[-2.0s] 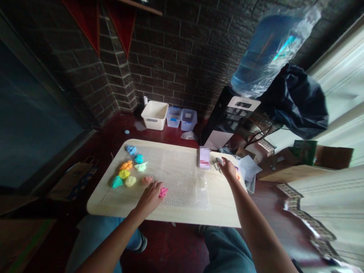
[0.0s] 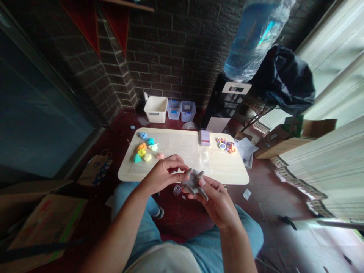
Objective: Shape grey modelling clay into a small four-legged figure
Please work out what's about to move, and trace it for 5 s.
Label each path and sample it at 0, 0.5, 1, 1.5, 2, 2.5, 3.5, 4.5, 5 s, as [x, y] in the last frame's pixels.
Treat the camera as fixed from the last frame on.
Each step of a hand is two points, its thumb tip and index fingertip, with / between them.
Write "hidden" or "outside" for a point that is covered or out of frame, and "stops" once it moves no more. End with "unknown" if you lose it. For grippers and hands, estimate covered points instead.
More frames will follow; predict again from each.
grey clay figure: [194, 181] [193, 188] [193, 191] [189, 194] [190, 194] [190, 194] [198, 180] stops
left hand: [192, 178]/[191, 172] [191, 181]/[191, 177] [190, 185]/[194, 179] [196, 176]/[202, 178] [203, 184]/[206, 186] [204, 187]/[204, 187] [196, 187]/[200, 183] [190, 180]/[196, 178] [191, 182]/[196, 180]
right hand: [199, 179]/[189, 174] [198, 183]/[188, 183] [198, 186]/[187, 187] [195, 187]/[185, 185] [197, 188]/[187, 187] [196, 188]/[186, 188] [203, 180]/[198, 178] stops

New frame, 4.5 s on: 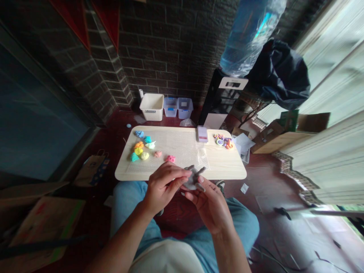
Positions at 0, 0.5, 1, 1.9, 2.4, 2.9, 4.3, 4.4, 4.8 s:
left hand: [186, 178]/[192, 176] [187, 180]/[191, 178] [187, 182]/[190, 174] [198, 197]/[203, 187] [197, 194]/[205, 187] [196, 192]/[204, 188] [201, 195]/[203, 184] [200, 193]/[203, 184] [182, 185]/[181, 175]
right hand: [198, 177]/[191, 176] [199, 177]/[192, 176] [200, 177]/[197, 173] [202, 178]/[201, 172] [202, 179]/[202, 174] [202, 179]/[202, 176] [201, 179]/[202, 175] [201, 179]/[202, 174] [202, 178]/[200, 173]

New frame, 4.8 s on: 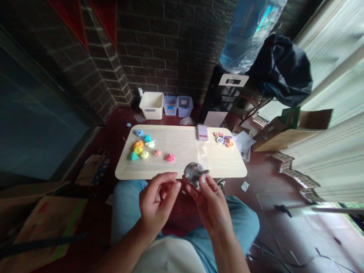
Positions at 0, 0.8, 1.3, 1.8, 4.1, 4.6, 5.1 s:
grey clay figure: [194, 174] [179, 182] [177, 180] [178, 182] [231, 149] stops
left hand: [179, 185]/[178, 174] [173, 168]/[185, 167] [175, 168]/[187, 164] [173, 165]/[188, 163] [168, 165]/[167, 164] [176, 154]/[176, 151] [169, 142]/[170, 148]
right hand: [200, 177]/[198, 171] [182, 194]/[179, 174] [183, 197]/[184, 176] [176, 197]/[177, 180] [233, 152]/[232, 153] [211, 163]/[209, 163] [194, 166]/[192, 167]

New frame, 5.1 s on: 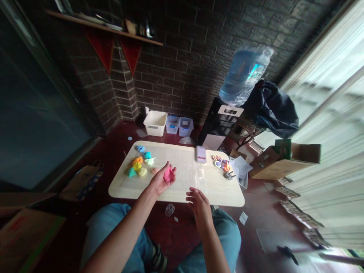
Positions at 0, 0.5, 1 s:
left hand: [171, 162]/[171, 168] [176, 161]/[170, 176] [173, 173]/[186, 171]
right hand: [194, 189]/[191, 190] [190, 187]/[186, 188] [183, 178]/[184, 172]

